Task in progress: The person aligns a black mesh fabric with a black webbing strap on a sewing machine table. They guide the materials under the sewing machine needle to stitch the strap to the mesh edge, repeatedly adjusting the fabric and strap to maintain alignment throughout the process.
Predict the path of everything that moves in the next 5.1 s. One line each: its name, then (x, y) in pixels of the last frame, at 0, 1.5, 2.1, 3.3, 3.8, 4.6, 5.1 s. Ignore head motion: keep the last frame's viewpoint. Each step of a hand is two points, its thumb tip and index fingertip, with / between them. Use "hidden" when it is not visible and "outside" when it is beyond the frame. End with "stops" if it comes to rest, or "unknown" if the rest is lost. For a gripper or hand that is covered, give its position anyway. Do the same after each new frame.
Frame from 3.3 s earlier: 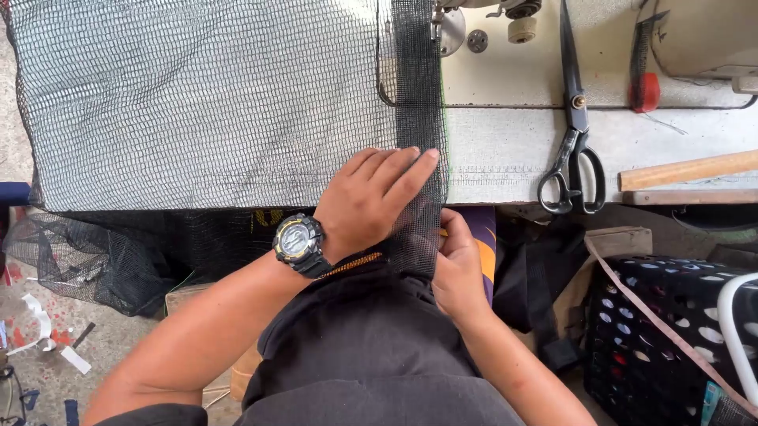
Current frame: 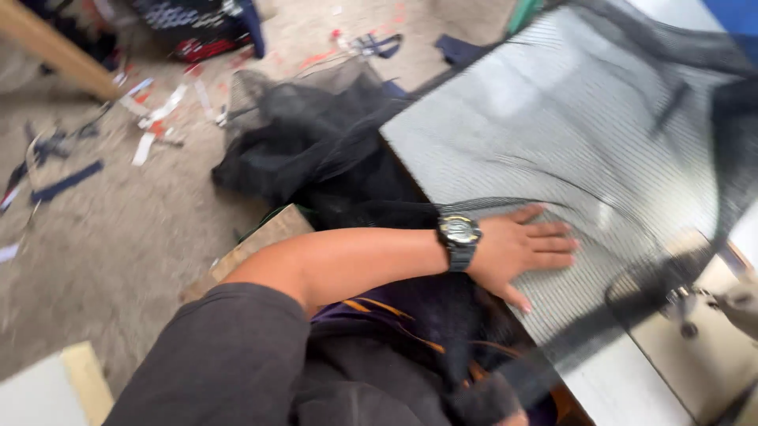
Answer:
black mesh fabric: (521, 178) (551, 220) (547, 225) (531, 219) (520, 217) (507, 199) (500, 188)
black webbing strap: (592, 331) (626, 336) (618, 337) (614, 335) (600, 341) (612, 319) (611, 318)
left hand: (530, 315)/(575, 260) (597, 376)/(623, 383) (590, 390)/(611, 383) (602, 371)/(619, 363) (591, 371)/(645, 330) (618, 338)/(670, 296) unknown
right hand: (499, 392)/(491, 373) (556, 404)/(583, 392) (547, 412)/(569, 386) (536, 417)/(577, 386) (541, 414)/(577, 385) (582, 375)/(605, 349) (630, 342)/(650, 318)

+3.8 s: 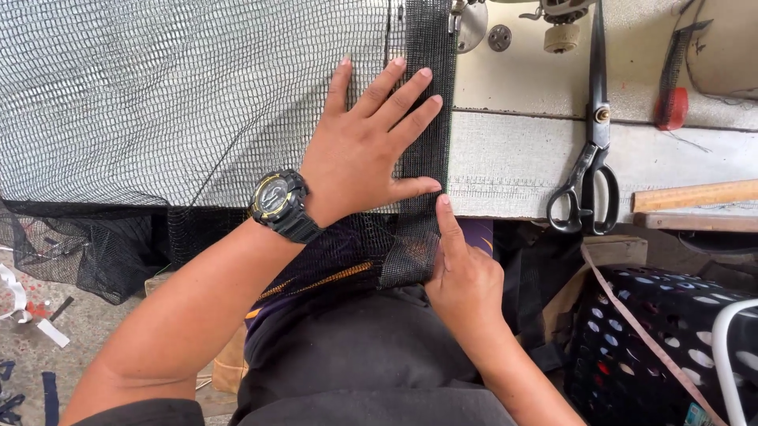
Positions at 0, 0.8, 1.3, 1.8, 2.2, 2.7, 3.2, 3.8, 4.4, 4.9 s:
black mesh fabric: (219, 124) (190, 118) (174, 112) (165, 133) (186, 134) (206, 155) (239, 147) (223, 139) (230, 140) (242, 138)
black webbing strap: (426, 144) (416, 112) (418, 110) (409, 116) (387, 129) (444, 160) (446, 161) (434, 151) (434, 159) (437, 163)
left hand: (436, 187)/(439, 97) (432, 129)/(434, 30) unknown
right hand: (448, 250)/(446, 203) (443, 191)/(441, 145) (449, 117)/(447, 68) (427, 167)/(432, 163) (307, 237)/(293, 225) (444, 323)/(429, 314) (434, 300)/(421, 297) (436, 262)/(432, 257) (459, 240)/(460, 235) (459, 246)/(473, 205)

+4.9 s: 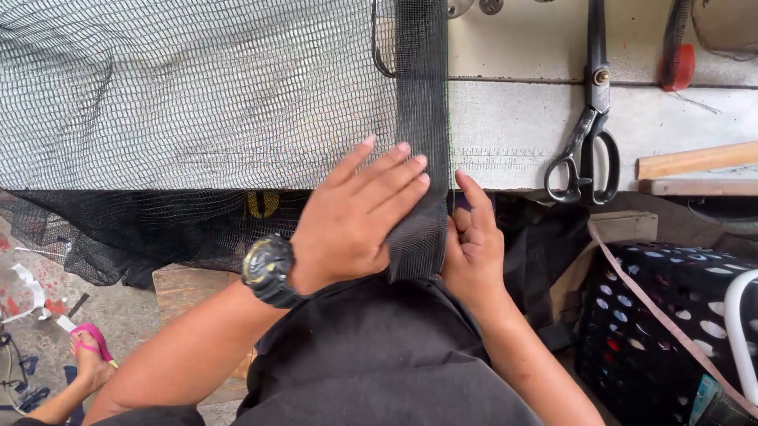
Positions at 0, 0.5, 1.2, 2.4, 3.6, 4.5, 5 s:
black mesh fabric: (219, 112) (223, 116) (207, 146) (212, 135) (203, 127) (191, 109) (201, 134)
black webbing strap: (423, 133) (425, 128) (418, 112) (419, 104) (420, 103) (419, 103) (417, 109)
left hand: (388, 221)/(426, 178) (405, 222)/(432, 179) (394, 216)/(416, 183) (389, 217)/(413, 191) (389, 217)/(418, 194) (379, 217)/(424, 193) (402, 213)/(418, 193)
right hand: (450, 220)/(463, 176) (462, 218)/(459, 178) (446, 221)/(454, 176) (443, 225)/(458, 173) (444, 230)/(447, 171) (446, 226)/(445, 173) (445, 228)/(439, 171)

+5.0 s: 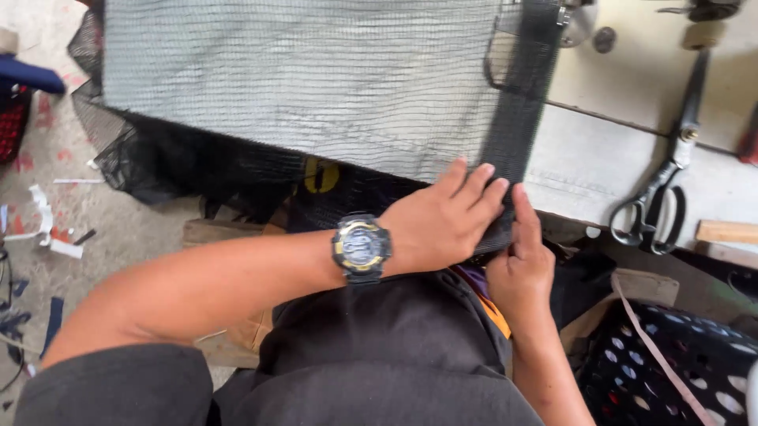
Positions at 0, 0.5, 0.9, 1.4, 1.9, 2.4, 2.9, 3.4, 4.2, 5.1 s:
black mesh fabric: (308, 101) (302, 103) (312, 92) (330, 84) (319, 88) (312, 78) (303, 79) (296, 72) (283, 51) (286, 21)
black webbing strap: (516, 124) (517, 116) (518, 123) (514, 137) (517, 141) (517, 134) (516, 133) (520, 117) (524, 74) (515, 83)
left hand: (480, 217)/(499, 202) (471, 217)/(472, 209) (480, 215)/(502, 201) (473, 228)/(499, 211) (538, 154)/(551, 86) (535, 158)/(548, 86) (531, 157)/(546, 83) (533, 142)/(549, 65) (546, 23)/outside (555, 10)/outside
right hand: (508, 242)/(519, 186) (510, 241)/(522, 189) (508, 244)/(520, 185) (508, 250)/(520, 191) (504, 240)/(522, 192) (508, 241)/(521, 192) (511, 239)/(521, 191) (515, 226)/(523, 177) (534, 135)/(544, 86) (537, 116)/(552, 62)

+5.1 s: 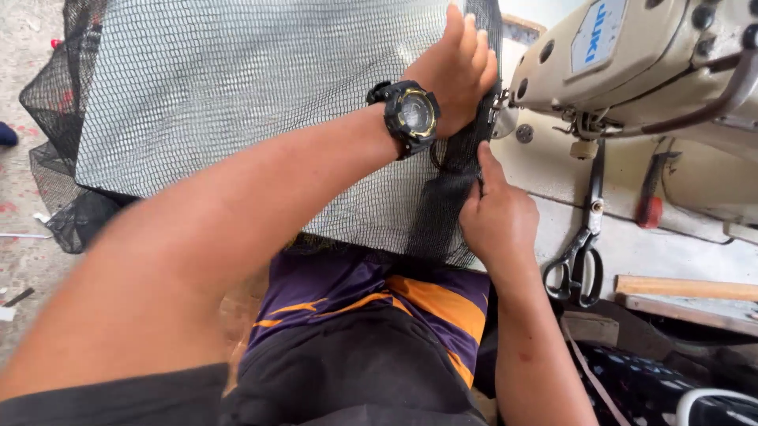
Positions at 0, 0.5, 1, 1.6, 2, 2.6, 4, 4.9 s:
black mesh fabric: (261, 106) (279, 134) (280, 162) (288, 169) (292, 157) (294, 159) (293, 165) (289, 157)
black webbing strap: (457, 160) (479, 122) (476, 138) (463, 162) (464, 160) (462, 159) (462, 164) (462, 167)
left hand: (483, 108)/(495, 49) (451, 198)/(467, 152) (447, 243)/(465, 205) (459, 281)/(475, 248) (457, 297)/(467, 266) (450, 283)/(445, 281) (449, 284)/(441, 287) (264, 193)/(265, 151)
right hand: (477, 188)/(485, 145) (476, 179)/(487, 145) (470, 182)/(488, 147) (482, 177)/(489, 141) (482, 180)/(491, 143) (485, 178)/(490, 143) (484, 175)/(489, 144) (470, 198)/(491, 165)

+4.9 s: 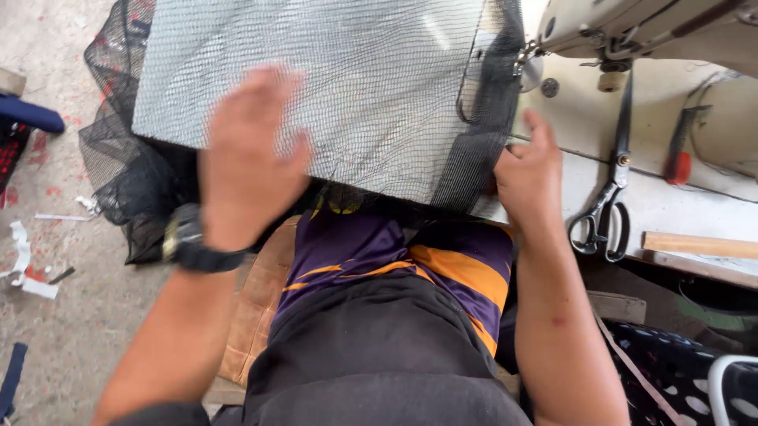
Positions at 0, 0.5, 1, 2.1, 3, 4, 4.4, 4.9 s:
black mesh fabric: (320, 112) (317, 94) (332, 89) (339, 91) (337, 102) (327, 101) (318, 101) (306, 93)
black webbing strap: (488, 118) (474, 157) (491, 160) (488, 135) (492, 144) (501, 132) (491, 142) (487, 114)
left hand: (301, 130)/(304, 84) (275, 69)/(209, 6) (276, 22)/outside (457, 163)/(482, 147) (458, 208)/(499, 186) (499, 163)/(510, 144) (490, 170)/(504, 104) (494, 135)/(509, 65)
right hand: (496, 148)/(517, 117) (376, 249)/(365, 235) (434, 261)/(433, 274) (493, 235)/(502, 216) (502, 239)/(497, 211) (507, 229)/(504, 224) (498, 232)/(497, 224) (499, 197)/(497, 174)

